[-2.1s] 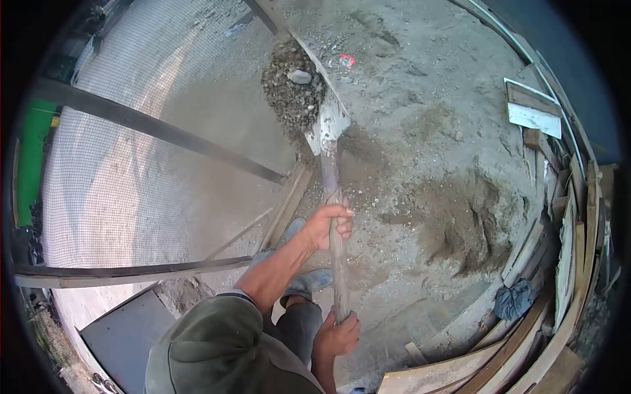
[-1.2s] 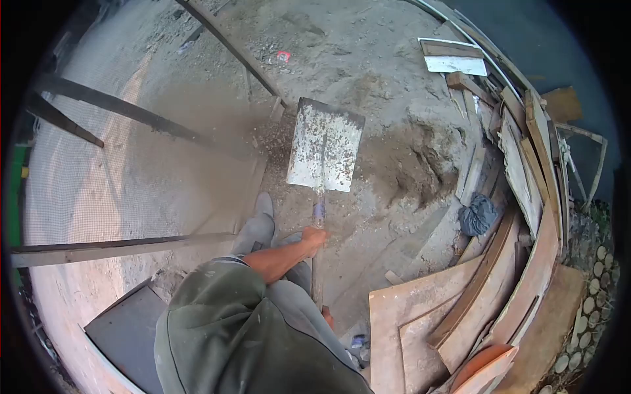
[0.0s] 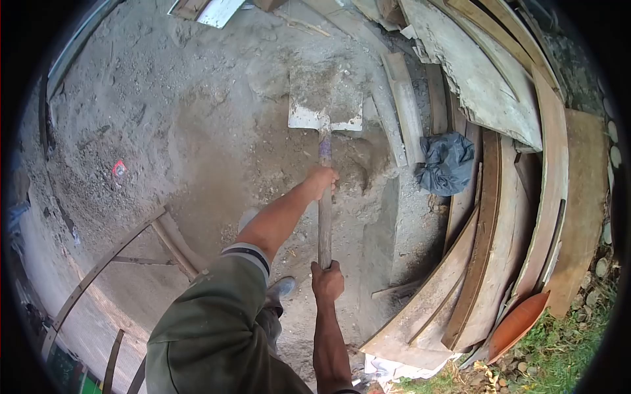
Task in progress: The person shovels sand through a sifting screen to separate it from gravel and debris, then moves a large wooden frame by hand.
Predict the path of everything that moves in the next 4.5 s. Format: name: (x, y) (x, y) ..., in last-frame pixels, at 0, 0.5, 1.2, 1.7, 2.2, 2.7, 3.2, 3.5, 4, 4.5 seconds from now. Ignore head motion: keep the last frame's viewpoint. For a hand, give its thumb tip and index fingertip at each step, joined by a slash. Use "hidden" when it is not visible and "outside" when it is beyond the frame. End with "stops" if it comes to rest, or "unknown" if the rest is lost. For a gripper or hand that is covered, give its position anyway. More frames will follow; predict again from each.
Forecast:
metal shovel with wooden handle: (325, 150) (297, 239) (268, 353) outside (223, 376) (305, 333) (330, 325) (337, 290) (292, 350) (292, 350)
left hand: (338, 177)/(335, 175) (311, 269)/(308, 269) (300, 358)/(297, 360) outside (254, 383)/(254, 377) (247, 362)/(248, 360) (273, 375)/(275, 372) (260, 387)/(257, 381) outside outside
right hand: (314, 264)/(327, 268) (298, 344)/(308, 343) (349, 390)/(360, 389) outside outside/(327, 392) (336, 357)/(343, 351) (359, 336)/(368, 324) (387, 295)/(390, 287) (284, 350)/(280, 337) outside

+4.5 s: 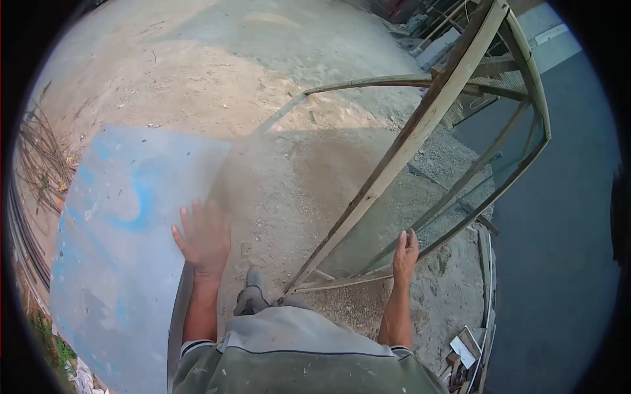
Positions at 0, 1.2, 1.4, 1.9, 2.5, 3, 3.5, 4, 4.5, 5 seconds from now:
wood-framed mesh sifting screen: (468, 172) (468, 172) (468, 172) (468, 172) (468, 172) (468, 172) (475, 178) (467, 169) (468, 153) (471, 153)
left hand: (221, 216)/(208, 204) (333, 114)/(330, 104) (359, 127)/(356, 122) (343, 93)/(338, 99) (379, 75)/(380, 70) (361, 89)/(374, 88) (360, 89)/(372, 93) (359, 84)/(372, 89) (355, 78)/(368, 82) (352, 74)/(364, 79)
right hand: (402, 235)/(409, 232) (386, 180)/(423, 165) (402, 181)/(434, 176) (449, 147)/(466, 192) (426, 93)/(435, 101) (443, 79)/(450, 95) (430, 84)/(430, 102) (427, 79)/(425, 95) (416, 72)/(414, 86) (410, 73)/(407, 86)

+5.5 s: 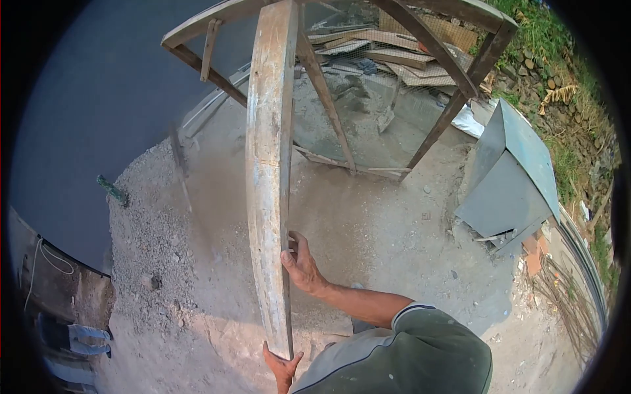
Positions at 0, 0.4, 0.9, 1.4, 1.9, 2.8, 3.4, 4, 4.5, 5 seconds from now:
metal shovel with wooden handle: (392, 104) (392, 104) (392, 104) (392, 104) (392, 104) (392, 104) (392, 104) (391, 103) (382, 100) (349, 103)
left hand: (302, 355)/(265, 344) (293, 344)/(264, 350) (374, 269)/(353, 270) (414, 170)/(398, 170) (425, 159)/(411, 161) (422, 189)/(422, 200) (427, 204)/(427, 213) (412, 127)/(414, 137) (374, 112)/(375, 120) (347, 92)/(352, 98)
right hand: (283, 255)/(293, 236) (366, 297)/(366, 284) (467, 195)/(468, 191) (441, 157)/(443, 158) (438, 170)/(439, 173) (439, 153)/(441, 156) (399, 94)/(398, 92) (396, 90)/(395, 90) (389, 85)/(388, 85) (374, 82)/(374, 81)

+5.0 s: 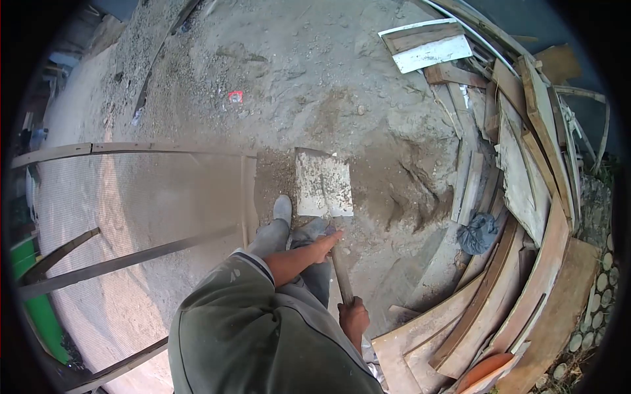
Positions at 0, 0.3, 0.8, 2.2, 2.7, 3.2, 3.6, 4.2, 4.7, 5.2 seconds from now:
metal shovel with wooden handle: (330, 230) (318, 219) (323, 181) (392, 259) (157, 186) (285, 195) (353, 272) (379, 173) (369, 196) (399, 295)
left hand: (340, 230)/(333, 240) (334, 225)/(329, 231) (338, 179)/(332, 182) (395, 263)/(392, 269) (108, 261)/(114, 262) (296, 214)/(296, 221) (366, 279)/(363, 280) (396, 172)/(396, 171) (392, 199)/(392, 200) (410, 303)/(407, 304)
right hand: (342, 305)/(354, 302) (328, 296)/(340, 299) (323, 229)/(330, 235) (374, 335)/(388, 332) (269, 332)/(280, 323) (334, 312)/(350, 310) (342, 354)/(349, 360) (371, 218)/(372, 230) (356, 273)/(358, 282) (371, 371)/(379, 374)

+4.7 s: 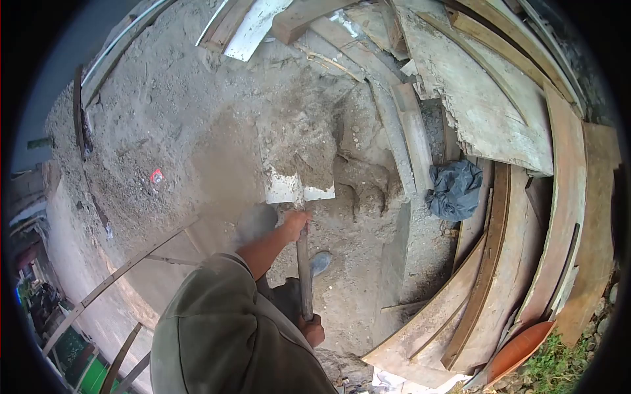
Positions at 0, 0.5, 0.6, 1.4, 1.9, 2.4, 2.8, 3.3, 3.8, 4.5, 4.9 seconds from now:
metal shovel with wooden handle: (300, 212) (367, 321) (357, 326) outside (305, 312) (338, 287) (339, 205) (350, 298) (251, 341) (171, 363) (304, 335)
left hand: (311, 215)/(309, 217) (378, 324)/(374, 326) (366, 325)/(363, 327) outside (318, 306)/(318, 310) (347, 285)/(345, 286) (345, 208)/(343, 210) (361, 298)/(359, 300) (251, 320)/(251, 322) (162, 352)/(164, 353) (316, 327)/(314, 330)
right hand: (300, 315)/(311, 319) (366, 389)/(377, 390) (372, 393)/(383, 393) outside (344, 382)/(358, 377) (332, 362)/(344, 368) (317, 298)/(327, 306) (354, 373)/(364, 374) (320, 387)/(326, 388) (262, 393)/(262, 390) (358, 391)/(372, 387)

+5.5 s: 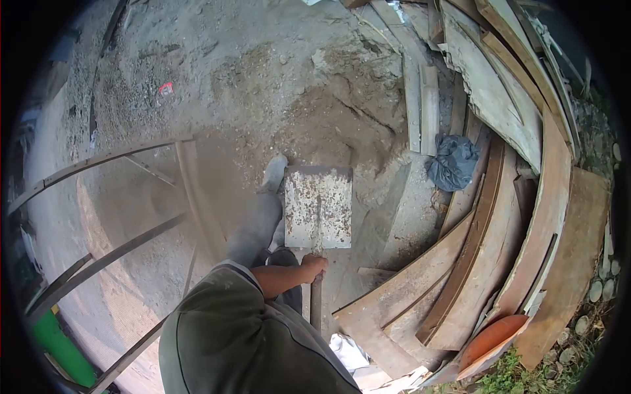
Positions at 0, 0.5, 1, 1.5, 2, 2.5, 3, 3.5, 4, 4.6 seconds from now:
metal shovel with wooden handle: (317, 259) (350, 93) (324, 148) (369, 278) (101, 284) (89, 315) (294, 272) (315, 269) (352, 140) (324, 201)
left hand: (327, 261)/(324, 264) (353, 105)/(353, 105) (331, 154)/(330, 157) (378, 278)/(373, 283) (95, 248)/(99, 254) (73, 305)/(77, 306) (307, 267)/(305, 270) (322, 271)/(321, 271) (355, 144)/(354, 145) (334, 184)/(331, 186)
right hand: (346, 338)/(357, 346) (336, 169)/(345, 180) (304, 245)/(315, 251) (360, 362)/(370, 359) (221, 353)/(218, 350) (215, 360)/(208, 355) (337, 349)/(351, 343) (348, 351)/(358, 354) (317, 213)/(327, 226) (309, 284)/(318, 288)

